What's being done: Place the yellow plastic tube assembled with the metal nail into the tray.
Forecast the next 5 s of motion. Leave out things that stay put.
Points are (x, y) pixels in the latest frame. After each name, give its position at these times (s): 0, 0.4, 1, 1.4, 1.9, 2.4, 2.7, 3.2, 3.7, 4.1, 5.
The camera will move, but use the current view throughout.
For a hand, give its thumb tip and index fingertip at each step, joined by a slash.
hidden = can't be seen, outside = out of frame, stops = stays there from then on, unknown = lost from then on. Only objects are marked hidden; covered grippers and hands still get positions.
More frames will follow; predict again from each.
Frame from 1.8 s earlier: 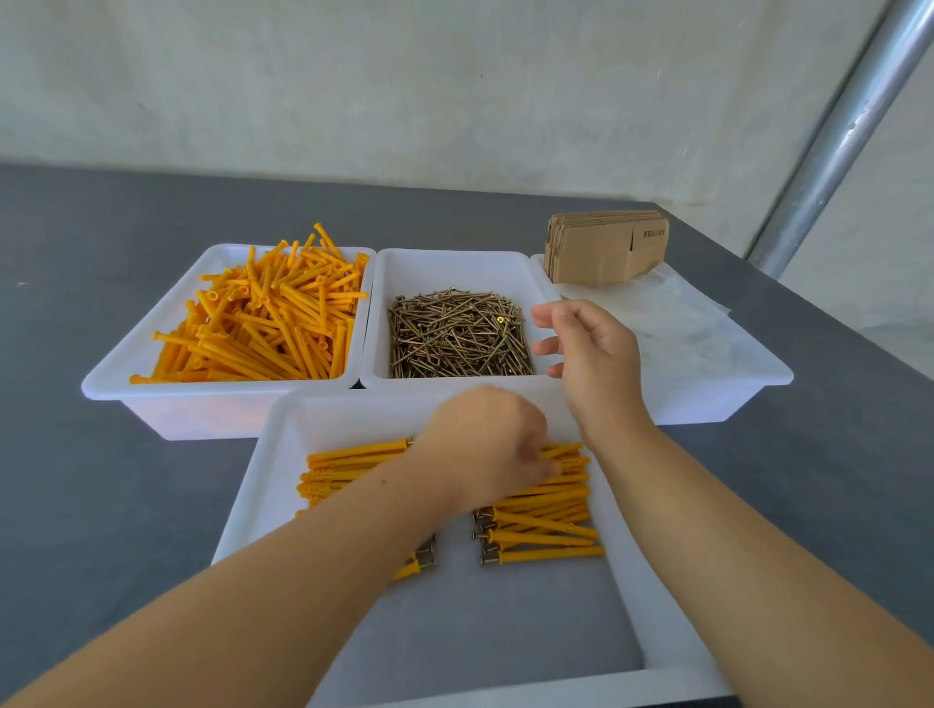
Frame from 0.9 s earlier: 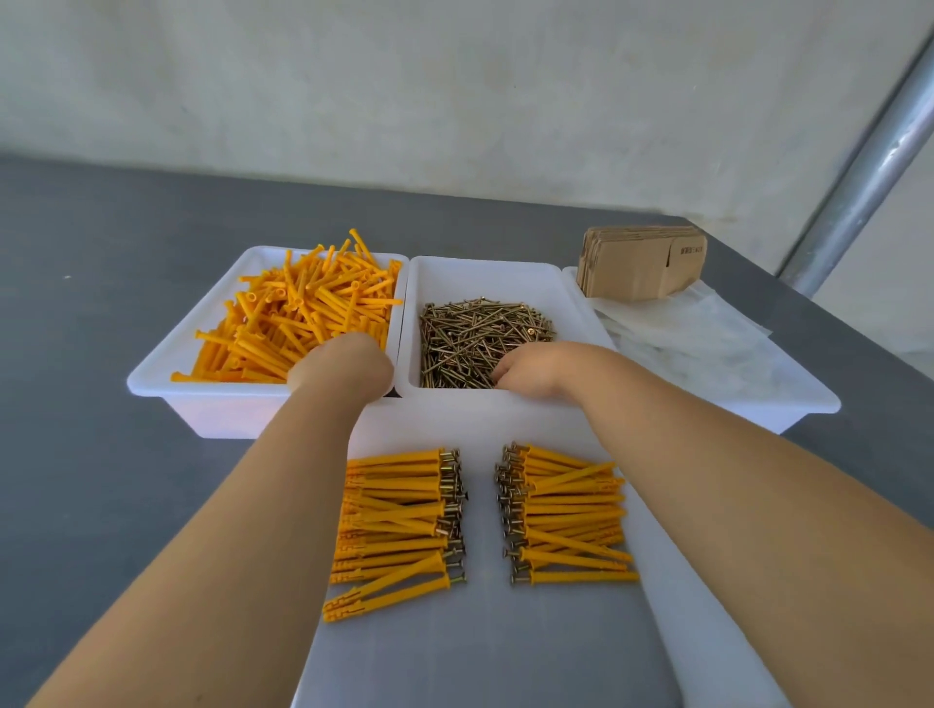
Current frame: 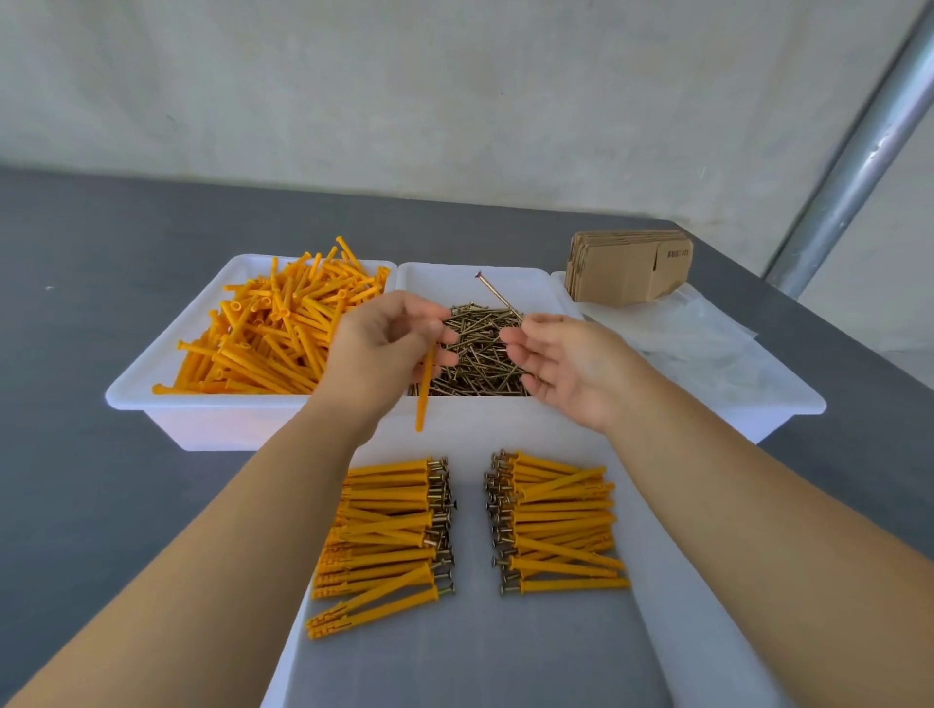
yellow plastic tube: (426, 377) (449, 420) (473, 421) (478, 426) (498, 435) (514, 412) (548, 451) (554, 461) hidden hidden hidden
metal nail: (505, 302) (499, 353) (545, 330) (542, 329) (526, 386) hidden hidden hidden hidden hidden hidden
left hand: (429, 326)/(444, 318) (474, 359)/(492, 344) (506, 388)/(503, 330) (514, 393)/(503, 322) (529, 404)/(533, 354) (496, 386)/(488, 372) (535, 436)/(535, 441) (402, 329)/(404, 323) (340, 371)/(346, 383) (331, 344)/(313, 305) (462, 355)/(501, 352)
right hand: (521, 325)/(522, 319) (523, 380)/(510, 364) (521, 348)/(524, 310) (516, 352)/(559, 266) (568, 310)/(565, 278) (597, 306)/(595, 280) (598, 309)/(597, 283) (559, 341)/(548, 326) (497, 397)/(489, 374) (500, 374)/(504, 381) (525, 340)/(515, 333)

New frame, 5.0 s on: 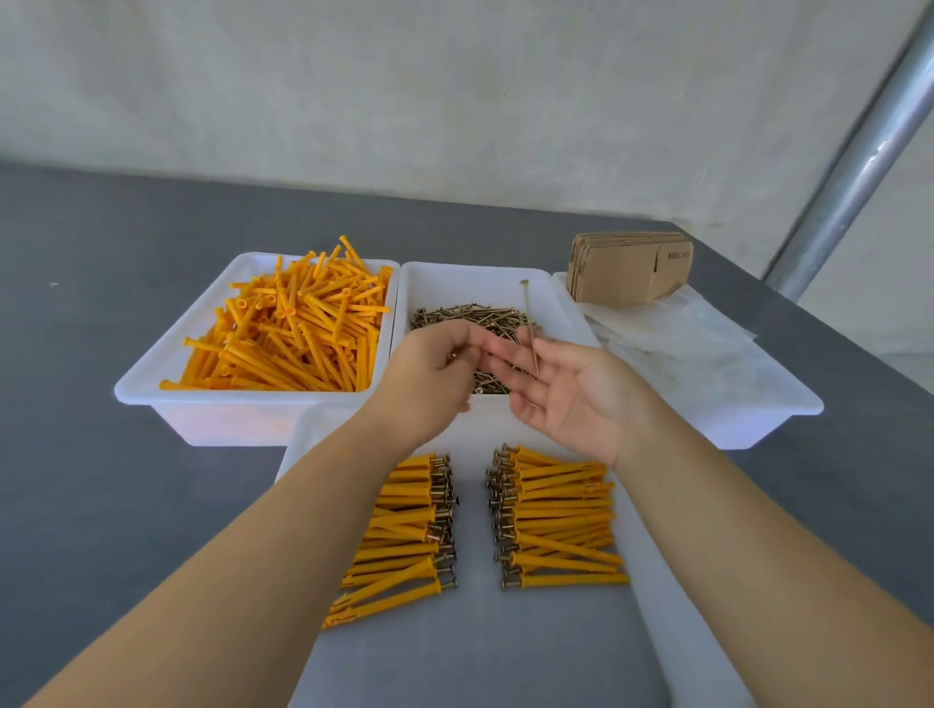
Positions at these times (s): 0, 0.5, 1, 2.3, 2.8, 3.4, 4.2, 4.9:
yellow plastic tube: hidden (511, 383) (477, 423) (562, 467) hidden hidden hidden hidden
yellow plastic tube: hidden hidden hidden hidden hidden hidden (423, 269) (461, 418)
metal nail: hidden hidden hidden hidden hidden hidden (538, 349) (564, 337)
left hand: (465, 353)/(505, 351) (512, 389)/(517, 348) (516, 383)/(518, 340) (547, 430)/(547, 426) (322, 358)/(327, 340) (349, 369)/(344, 374) (402, 299)/(405, 283) (513, 376)/(522, 360)
right hand: (528, 339)/(519, 332) (536, 346)/(558, 292) (528, 348)/(548, 292) (589, 329)/(577, 314) (523, 359)/(504, 350) (492, 392)/(491, 382) (551, 316)/(564, 298) (597, 306)/(609, 293)

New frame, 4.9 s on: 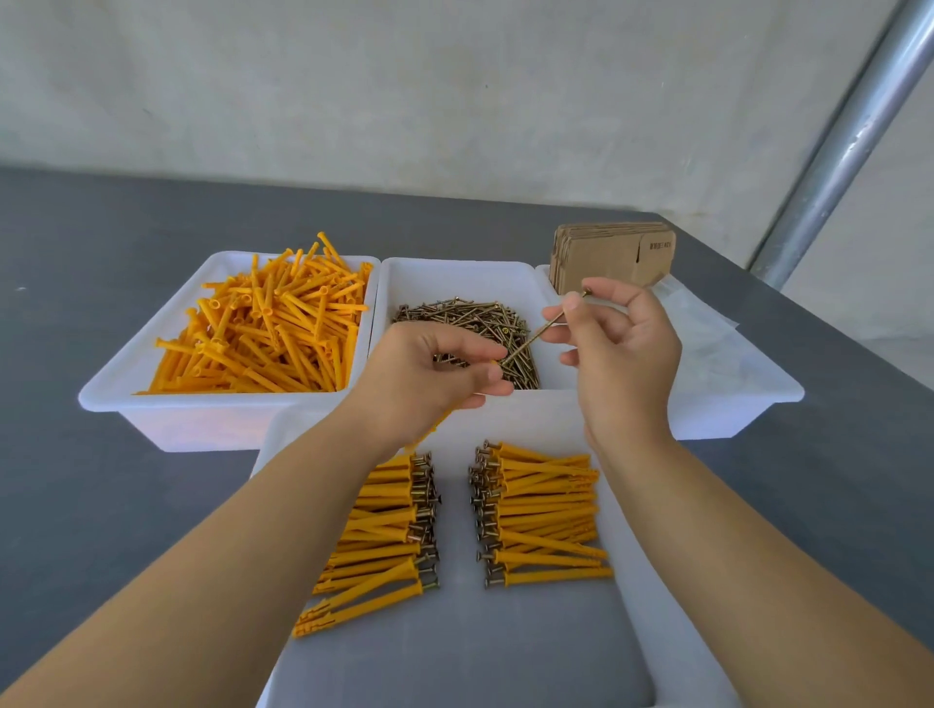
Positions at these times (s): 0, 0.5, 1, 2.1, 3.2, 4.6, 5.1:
yellow plastic tube: (442, 415) (441, 395) (383, 459) (367, 464) hidden hidden hidden
metal nail: (541, 330) (485, 361) hidden hidden hidden hidden hidden
yellow plastic tube: hidden hidden hidden hidden (422, 333) (364, 473) (352, 482)
metal nail: hidden hidden hidden hidden (520, 352) (424, 446) hidden
left hand: (491, 371)/(500, 355) (487, 361)/(483, 335) (410, 313)/(415, 323) (327, 364)/(336, 382) (419, 340)/(451, 306) (342, 295)/(347, 299) (321, 372)/(304, 381)
right hand: (575, 297)/(586, 284) (490, 344)/(476, 335) (448, 443)/(435, 435) (443, 358)/(415, 333) (514, 345)/(526, 290) (416, 444)/(400, 437) (389, 465)/(394, 457)

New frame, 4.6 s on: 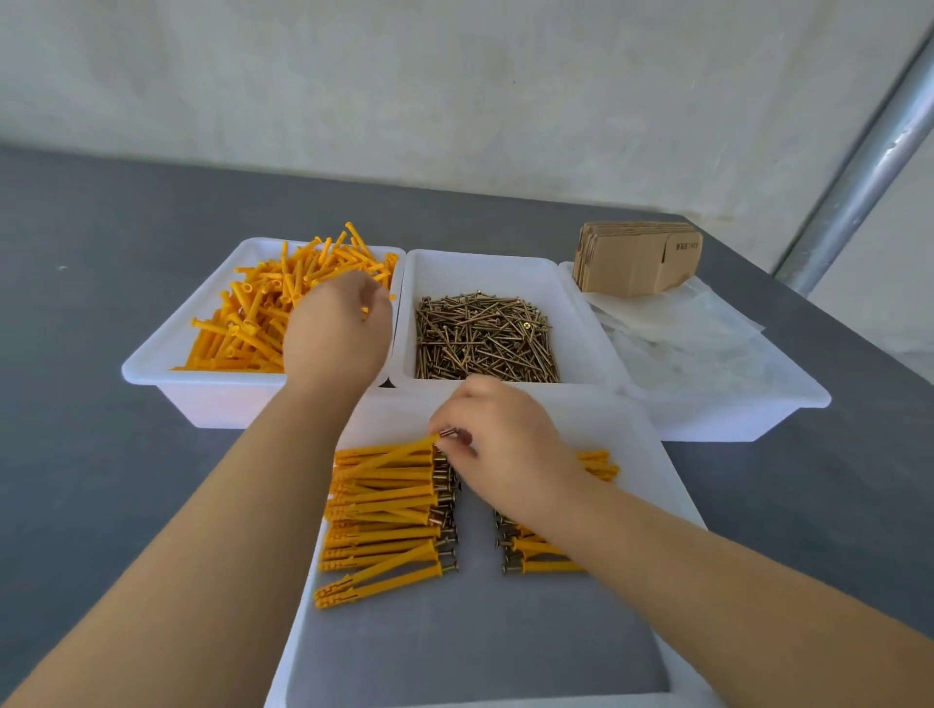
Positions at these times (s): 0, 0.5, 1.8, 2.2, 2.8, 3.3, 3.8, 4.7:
yellow plastic tube: hidden hidden (416, 347) (499, 359) (497, 376) (469, 369) (407, 465) (390, 485)
metal nail: hidden hidden (494, 320) (538, 353) (559, 336) (509, 351) hidden hidden
left hand: (374, 282)/(377, 287) (348, 358)/(330, 366) (421, 284)/(437, 277) (484, 359)/(453, 350) (503, 351)/(519, 372) (476, 332)/(491, 382) (394, 285)/(383, 322) (388, 307)/(387, 315)
right hand: (441, 430)/(425, 422) (413, 449)/(418, 442) (493, 305)/(498, 273) (543, 337)/(552, 308) (586, 309)/(608, 289) (494, 354)/(498, 340) (461, 415)/(458, 422) (441, 441)/(434, 431)

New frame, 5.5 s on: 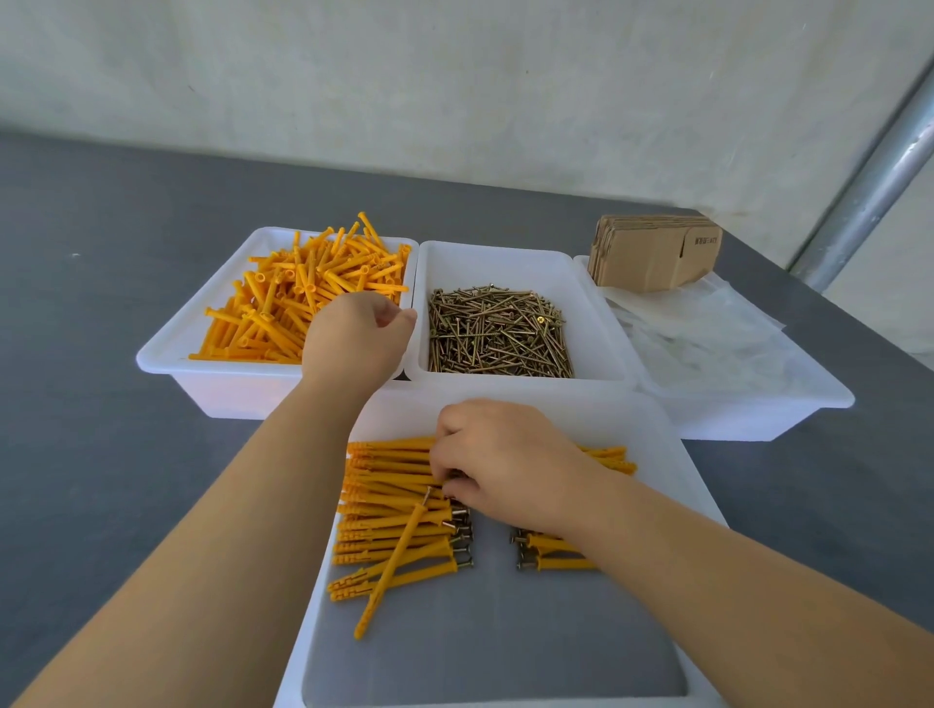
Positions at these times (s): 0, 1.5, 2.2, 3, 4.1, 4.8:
yellow plastic tube: hidden hidden hidden hidden (510, 348) (410, 433)
left hand: (406, 302)/(403, 317) (396, 325)/(370, 361) (391, 356)/(373, 369) (381, 356)/(383, 343) (501, 343)/(530, 360) (355, 288)/(347, 280)
right hand: (435, 475)/(427, 471) (495, 338)/(491, 340) (507, 371)/(511, 375) (557, 316)/(548, 315) (527, 329)/(506, 309) (455, 412)/(452, 416)

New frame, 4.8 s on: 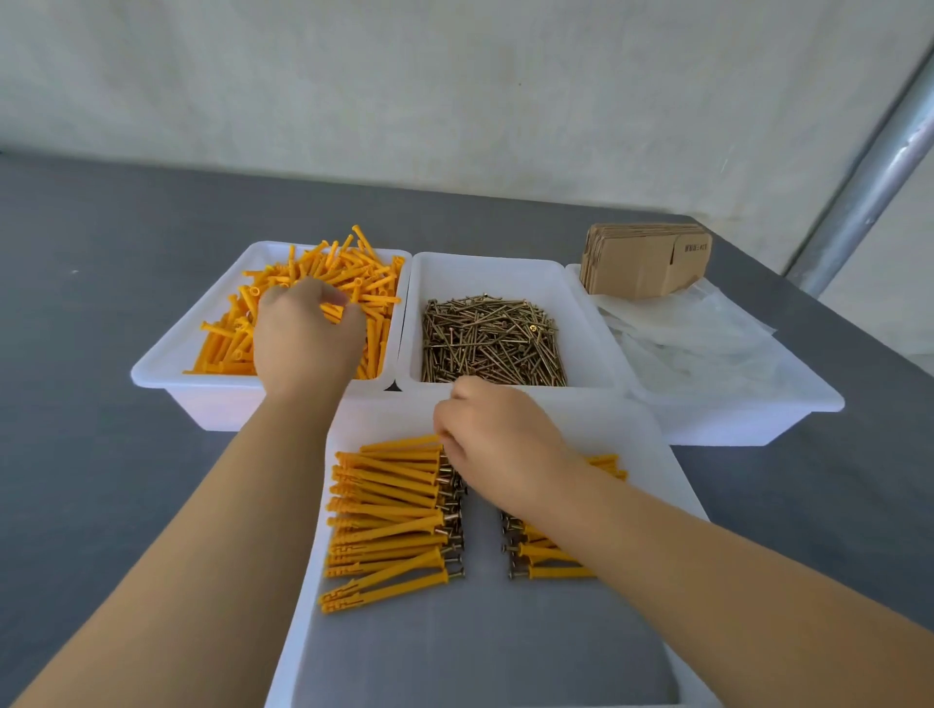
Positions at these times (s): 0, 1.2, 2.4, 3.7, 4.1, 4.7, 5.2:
yellow plastic tube: hidden hidden (495, 375) (598, 527) (582, 540) stops
left hand: (345, 301)/(338, 293) (394, 330)/(387, 294) (503, 387)/(494, 369) (580, 507)/(577, 509) (568, 523)/(566, 511) (361, 318)/(353, 319) (357, 360)/(350, 370)
right hand: (444, 422)/(442, 426) (510, 384)/(510, 379) (517, 374)/(499, 360) (637, 307)/(624, 291) (596, 321)/(592, 305) (517, 359)/(505, 347) (521, 365)/(518, 366)

